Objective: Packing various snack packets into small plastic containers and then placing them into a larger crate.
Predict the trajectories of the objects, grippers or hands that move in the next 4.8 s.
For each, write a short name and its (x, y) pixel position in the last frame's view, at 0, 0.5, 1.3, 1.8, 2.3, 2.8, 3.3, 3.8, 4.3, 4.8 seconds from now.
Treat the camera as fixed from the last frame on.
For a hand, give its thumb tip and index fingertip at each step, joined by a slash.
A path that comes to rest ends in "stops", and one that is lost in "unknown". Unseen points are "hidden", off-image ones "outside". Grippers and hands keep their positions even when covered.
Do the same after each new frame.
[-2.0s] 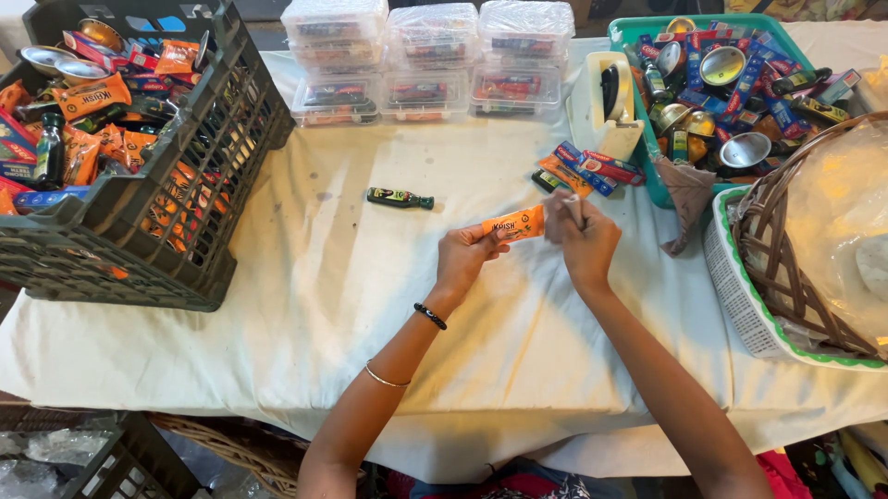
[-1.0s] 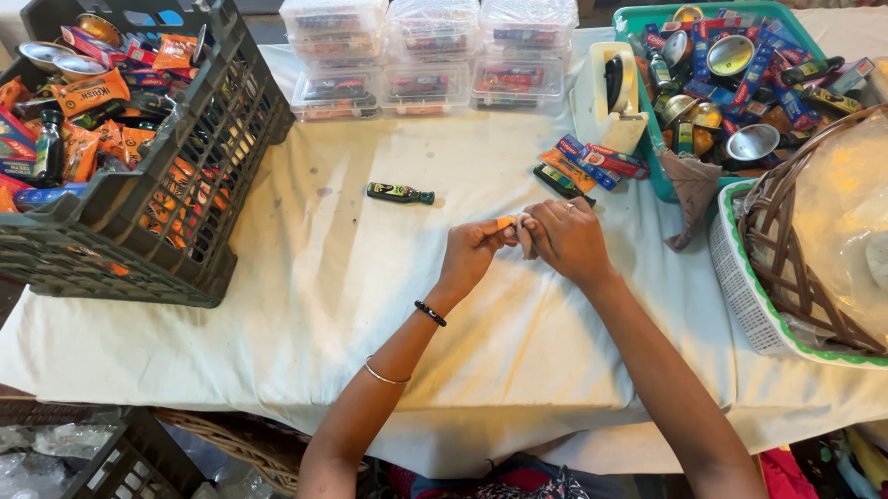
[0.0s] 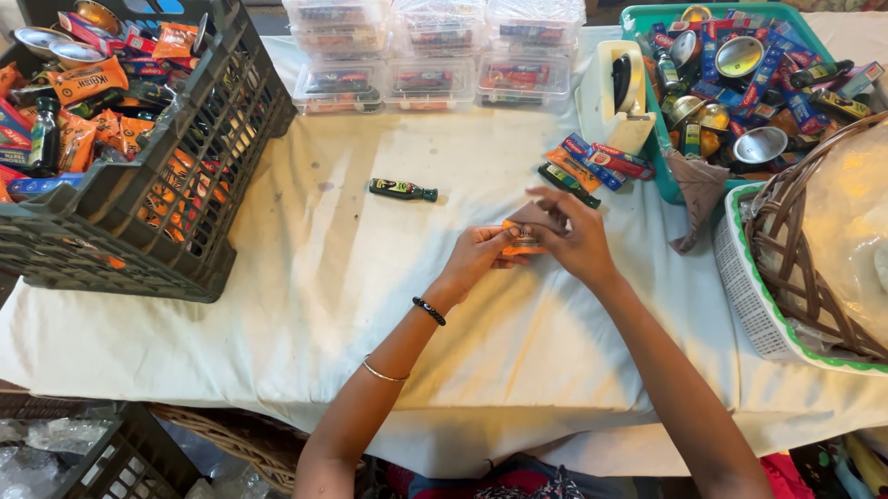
orange snack packet: (519, 243) (511, 237) (501, 229) (525, 219) (505, 226) (487, 233) (518, 228) (506, 227) (494, 227) (483, 226)
small brown wiping cloth: (536, 219) (530, 218) (520, 217) (536, 241) (525, 244) (513, 247) (534, 246) (511, 236) (488, 226) (512, 220)
left hand: (516, 230)/(529, 239) (499, 222)/(512, 235) (483, 217)/(492, 235) (503, 214)/(515, 216) (498, 224)/(505, 235) (479, 214)/(483, 226) (495, 214)/(511, 214) (486, 220)/(492, 218) (480, 217)/(488, 222) (470, 212)/(477, 214)
right hand: (532, 224)/(543, 181) (502, 270)/(493, 215) (533, 241)/(512, 219) (543, 222)/(541, 207) (503, 254)/(497, 219) (524, 249)/(497, 231) (530, 227)/(531, 214) (503, 244)/(497, 217) (499, 243)/(494, 210) (518, 235)/(510, 211)

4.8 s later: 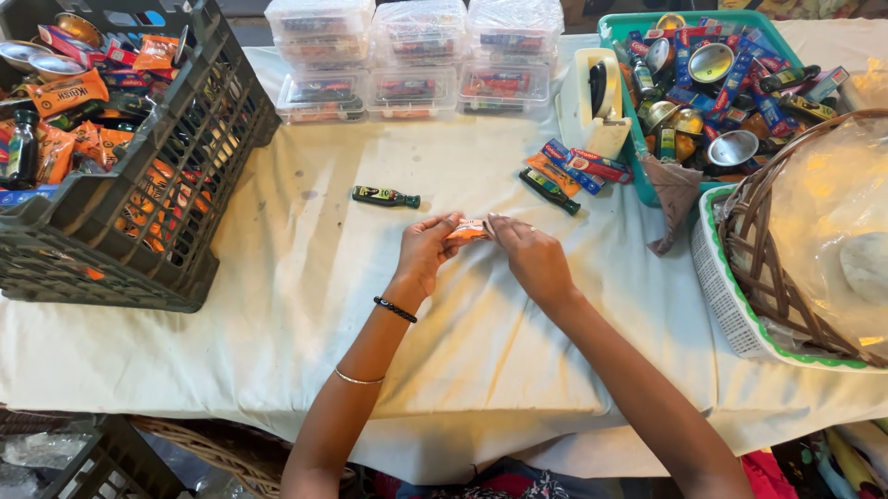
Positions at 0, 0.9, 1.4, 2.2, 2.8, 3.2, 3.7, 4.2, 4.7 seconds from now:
orange snack packet: (469, 230) (490, 247) (495, 249) (501, 252) (497, 237) (494, 226) (503, 238) hidden hidden
small brown wiping cloth: (497, 223) (528, 195) (483, 226) (533, 210) (484, 258) (521, 240) (526, 196) (484, 232) (490, 225)
left hand: (456, 217)/(463, 219) (464, 215)/(481, 225) (451, 226)/(470, 235) (482, 231)/(492, 230) (462, 225)/(471, 219) (468, 208)/(490, 210) (476, 220)/(487, 222) (492, 236)/(492, 243) (480, 229)/(493, 224)
right hand: (503, 238)/(494, 215) (526, 214)/(520, 208) (480, 262)/(464, 238) (539, 203)/(524, 192) (503, 259)/(466, 236) (514, 227)/(511, 213) (532, 210)/(523, 190) (489, 238)/(477, 207) (493, 235)/(486, 203)

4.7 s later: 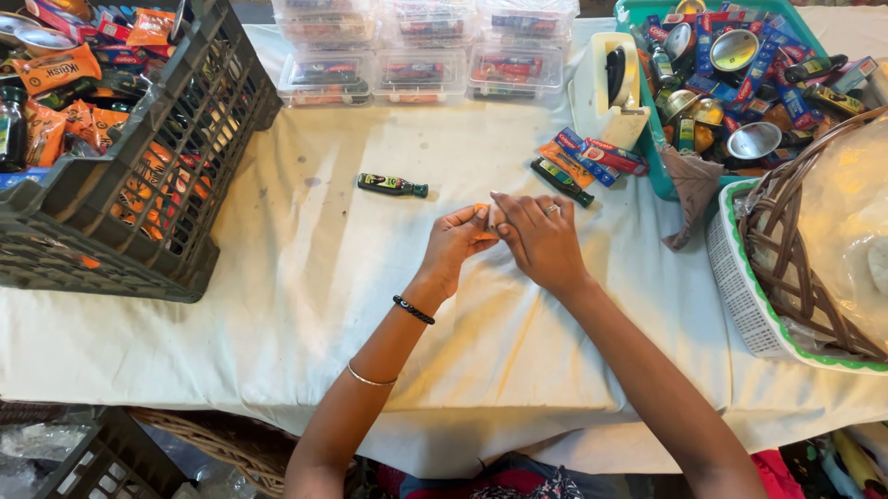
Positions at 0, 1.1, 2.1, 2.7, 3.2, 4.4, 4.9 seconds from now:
small brown wiping cloth: (497, 216) hidden (532, 227) (509, 246) (526, 213) (520, 229) (497, 241)
left hand: (485, 220)/(499, 214) (478, 213)/(492, 221) (479, 205)/(491, 215) (489, 225)/(497, 227) (490, 214)/(494, 218) (501, 225)/(493, 232) (492, 230)/(487, 234)
right hand: (499, 226)/(493, 194) (501, 247)/(478, 208) (532, 212)/(537, 193) (514, 231)/(499, 201) (543, 211)/(531, 189) (535, 223)/(520, 200) (511, 231)/(497, 200)

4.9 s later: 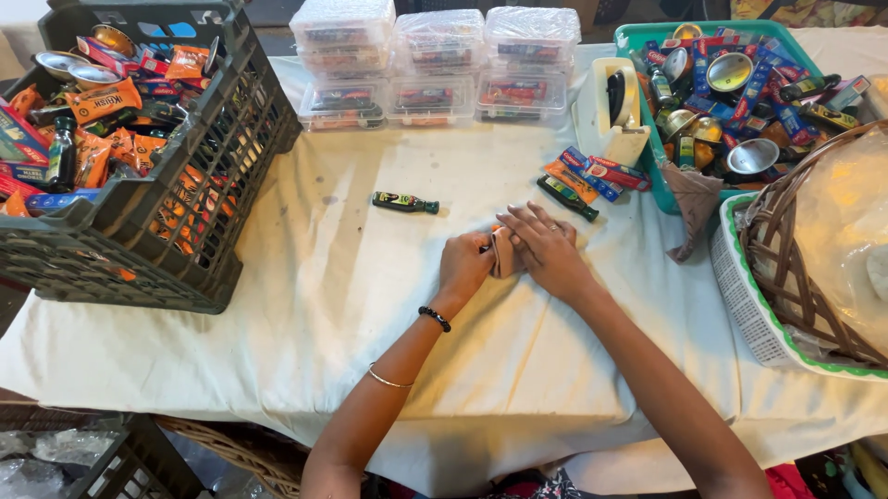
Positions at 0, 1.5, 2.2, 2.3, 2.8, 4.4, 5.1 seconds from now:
small brown wiping cloth: (506, 251) (531, 243) (510, 237) hidden hidden hidden hidden
left hand: (502, 241)/(497, 246) (509, 246)/(503, 244) (502, 249)/(499, 251) (509, 247)/(502, 252) (511, 245)/(500, 250) outside/(673, 461) (498, 255)/(495, 228)
right hand: (520, 241)/(506, 212) (539, 237)/(530, 219) (515, 247)/(505, 220) (528, 235)/(521, 214) (533, 242)/(516, 222) (518, 243)/(502, 221) (525, 244)/(507, 223)

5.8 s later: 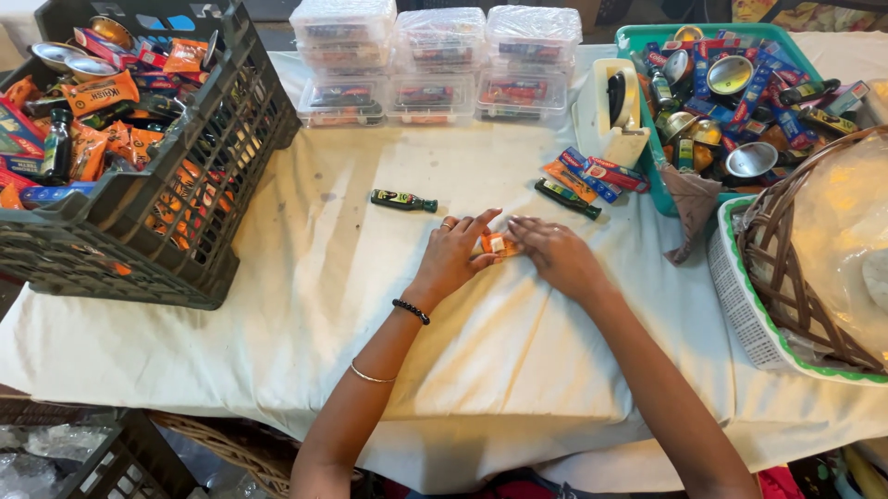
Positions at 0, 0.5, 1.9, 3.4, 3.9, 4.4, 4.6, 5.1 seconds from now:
orange snack packet: (499, 245) hidden (520, 240) hidden (486, 230) (393, 194) (386, 194) (402, 187)
small dark green bottle: (568, 198) (568, 198) (568, 198) (568, 198) (568, 198) (561, 195) (559, 196) (519, 224)
left hand: (499, 262)/(498, 209) (493, 264)/(491, 197) (497, 255)/(492, 244) (494, 244)/(506, 239) (464, 224)/(474, 219) (368, 191)/(373, 179) (375, 196)/(367, 182) (463, 218)/(449, 188)
right hand: (525, 250)/(507, 228) (514, 256)/(501, 242) (549, 212)/(549, 204) (496, 255)/(489, 214) (526, 243)/(504, 213) (568, 215)/(576, 190) (570, 213)/(575, 194) (550, 225)/(541, 208)

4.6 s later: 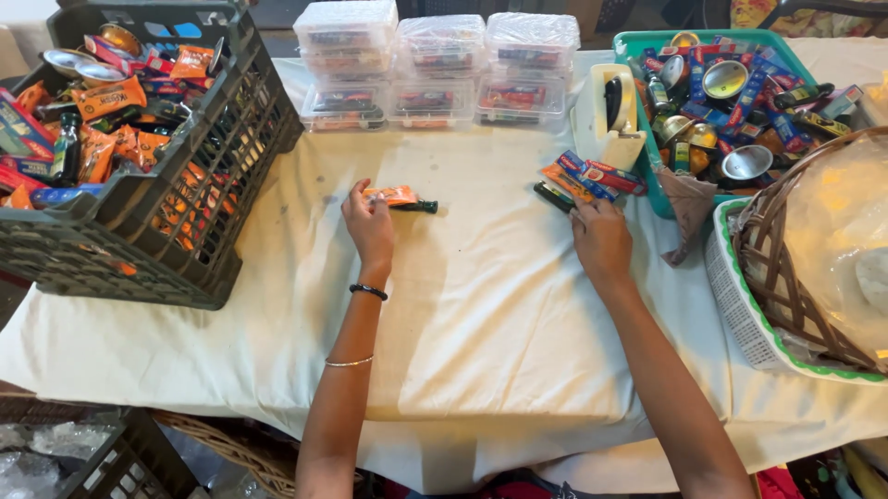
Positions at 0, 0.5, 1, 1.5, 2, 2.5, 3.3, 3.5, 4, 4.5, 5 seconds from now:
small dark green bottle: (559, 198) (519, 225) (534, 232) (513, 246) (542, 250) (508, 238) (532, 261) (531, 261) (528, 280) (534, 263) (540, 247)
left hand: (379, 198)/(372, 184) (465, 219)/(451, 189) (511, 255)/(510, 231) (517, 259)/(518, 233) (518, 262)/(523, 241) (506, 246)/(506, 226) (516, 248)/(513, 269) (520, 259)/(515, 268) (522, 306)/(543, 236) (538, 306)/(542, 222) (544, 279)/(541, 249)
right hand: (571, 215)/(575, 196) (550, 226)/(541, 209) (527, 235)/(525, 205) (530, 228)/(518, 204) (529, 240)/(518, 218) (513, 253)/(512, 212) (519, 262)/(530, 240) (520, 263)/(534, 245) (517, 270)/(524, 260) (513, 288)/(506, 279) (567, 211)/(569, 198)

